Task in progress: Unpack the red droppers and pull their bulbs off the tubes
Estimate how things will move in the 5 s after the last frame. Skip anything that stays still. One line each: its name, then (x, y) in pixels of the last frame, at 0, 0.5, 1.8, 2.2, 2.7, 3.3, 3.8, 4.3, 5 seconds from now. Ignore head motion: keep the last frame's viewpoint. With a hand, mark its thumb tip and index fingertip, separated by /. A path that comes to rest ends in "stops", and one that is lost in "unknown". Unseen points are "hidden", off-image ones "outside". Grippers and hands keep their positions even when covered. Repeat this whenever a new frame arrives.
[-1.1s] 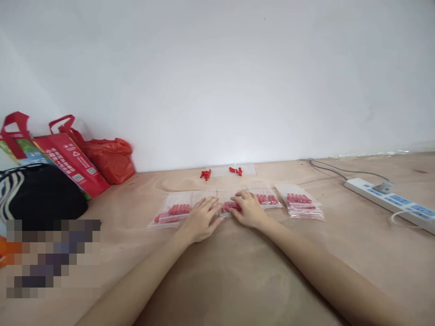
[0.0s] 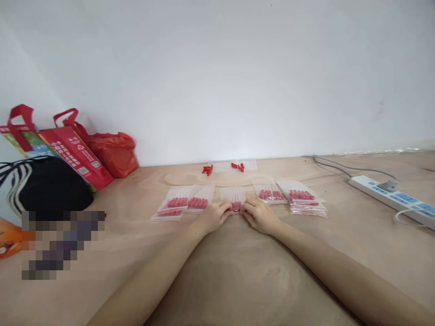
clear zip bag for droppers: (234, 201) (233, 201) (233, 201) (234, 201) (237, 200) (236, 204) (243, 223) (237, 223) (233, 221)
bunch of red-bulb droppers: hidden hidden hidden hidden hidden hidden (249, 221) (240, 221) (238, 218)
left hand: (233, 212)/(233, 214) (230, 211)/(228, 215) (233, 212)/(233, 213) (233, 211)/(232, 212) (234, 210)/(235, 213) (241, 232)/(245, 217) (235, 232)/(240, 217) (224, 228)/(229, 216) (222, 221)/(226, 215)
right hand: (242, 211)/(242, 214) (239, 213)/(240, 214) (236, 210)/(236, 216) (235, 210)/(236, 215) (237, 208)/(238, 211) (251, 206)/(245, 208) (258, 211)/(262, 215) (246, 228)/(239, 210) (246, 225)/(244, 220)

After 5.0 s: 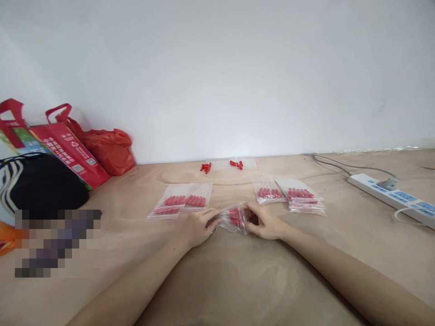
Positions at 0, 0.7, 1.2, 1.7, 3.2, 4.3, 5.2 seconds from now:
clear zip bag for droppers: (230, 219) (232, 219) (231, 218) (229, 217) (224, 217) (227, 226) (229, 229)
bunch of red-bulb droppers: (235, 216) (239, 216) (248, 215) (252, 208) (240, 203) stops
single red-bulb dropper: hidden hidden hidden (233, 211) (225, 213) (230, 223) (254, 198)
left hand: (219, 220)/(224, 213) (221, 220)/(224, 213) (221, 220)/(224, 213) (216, 220)/(223, 211) (209, 227)/(223, 221) (214, 235)/(227, 226) (221, 224)/(226, 225)
right hand: (244, 224)/(242, 218) (243, 220)/(243, 216) (245, 225)/(247, 216) (251, 215)/(253, 206) (242, 213)/(238, 203) (238, 226)/(236, 220) (254, 201)/(252, 199)

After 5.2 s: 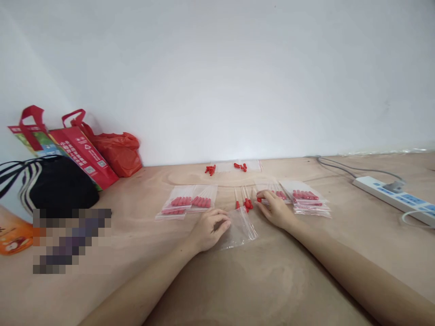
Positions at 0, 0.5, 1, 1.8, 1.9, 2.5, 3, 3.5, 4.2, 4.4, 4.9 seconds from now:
clear zip bag for droppers: (236, 229) (225, 230) (196, 222) (153, 209) stops
clear zip bag for droppers: (203, 198) (203, 198) (203, 198) (212, 204) (213, 206) (213, 208) (213, 209) (216, 214) (215, 215) (217, 216) (224, 227)
left hand: (227, 224)/(232, 225) (217, 217)/(216, 211) unknown
right hand: (259, 202)/(257, 200) (254, 208)/(253, 205) (255, 208)/(253, 206) (247, 221)/(244, 218) (242, 222)/(239, 219) (230, 220)/(224, 221) (226, 220)/(224, 222) (231, 222)/(229, 225) (231, 229)/(233, 232) (235, 233)/(233, 235) (236, 226)/(231, 220)

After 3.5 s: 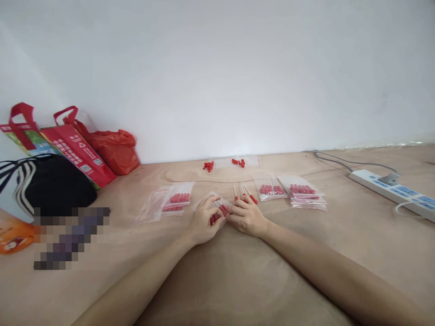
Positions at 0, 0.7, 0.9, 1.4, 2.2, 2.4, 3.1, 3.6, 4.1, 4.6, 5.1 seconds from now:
clear zip bag for droppers: (213, 209) (213, 211) (214, 212) (221, 222) stops
bunch of red-bulb droppers: hidden hidden hidden (227, 218) (226, 219) (226, 219) (226, 220) (229, 221) (231, 221) (237, 220) (243, 213)
left hand: (222, 218)/(222, 221) (220, 217)/(226, 218) (220, 217)/(224, 214) (219, 229)/(223, 216) (216, 230)/(222, 215) (210, 229)/(220, 217) (207, 228)/(219, 218) (207, 227)/(218, 219) stops
right hand: (228, 217)/(227, 220) (229, 224)/(230, 227) (233, 227)/(231, 229) (233, 221)/(228, 215) (235, 228)/(230, 219) (234, 227)/(228, 219) (234, 223)/(225, 218) (238, 223)/(227, 220) (241, 224)/(228, 220) (238, 226)/(227, 219) (243, 219)/(235, 214)

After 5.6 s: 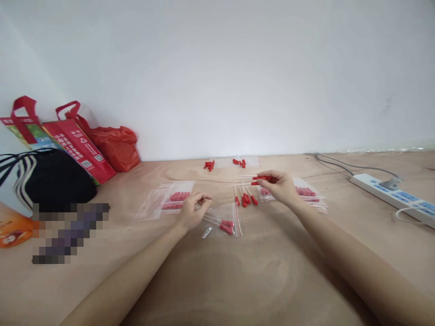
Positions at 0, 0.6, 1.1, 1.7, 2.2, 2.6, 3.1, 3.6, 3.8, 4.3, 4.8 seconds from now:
clear zip bag for droppers: (222, 222) (222, 222) (222, 222) (222, 222) (222, 222) (214, 223) stops
bunch of red-bulb droppers: (262, 179) (227, 196) (225, 197) (223, 199) (227, 197) stops
pair of red-bulb droppers: (226, 226) (226, 226) (226, 226) (226, 226) (226, 226) (223, 228) (226, 228) (230, 224) (237, 221) (263, 181) (240, 191)
left hand: (211, 203)/(213, 201) (228, 189)/(227, 192) (225, 189)/(225, 193) (222, 194)/(224, 198) (220, 194)/(222, 193) (219, 231)/(224, 216) (219, 231)/(224, 215) (220, 233)/(224, 214) (219, 236)/(223, 213) (219, 246)/(233, 239) (206, 216)/(206, 211)
right hand: (258, 181)/(256, 178) (225, 199)/(223, 194) (242, 203)/(241, 202) (236, 219)/(233, 219) (236, 225)/(232, 224) (232, 233)/(227, 223) (226, 237)/(222, 232) (231, 232)/(230, 230) (239, 227)/(233, 220) (262, 183)/(264, 180) (236, 192)/(236, 192)

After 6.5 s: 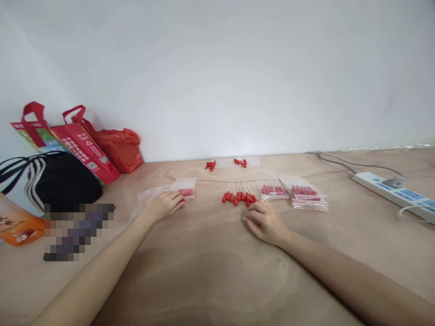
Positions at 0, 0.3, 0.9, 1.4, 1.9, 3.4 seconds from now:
clear zip bag for droppers: (184, 189) (184, 188) (202, 206) (201, 204) (206, 210) (209, 213)
left hand: (184, 202)/(183, 203) (188, 198)/(189, 198) (212, 217)/(210, 219) (211, 219)/(212, 214) (219, 220)/(217, 225) (226, 218)/(226, 227)
right hand: (247, 219)/(247, 221) (246, 220)/(247, 222) (245, 221)/(246, 223) (228, 218)/(231, 221) (232, 219)/(226, 219) (230, 218)/(231, 222)

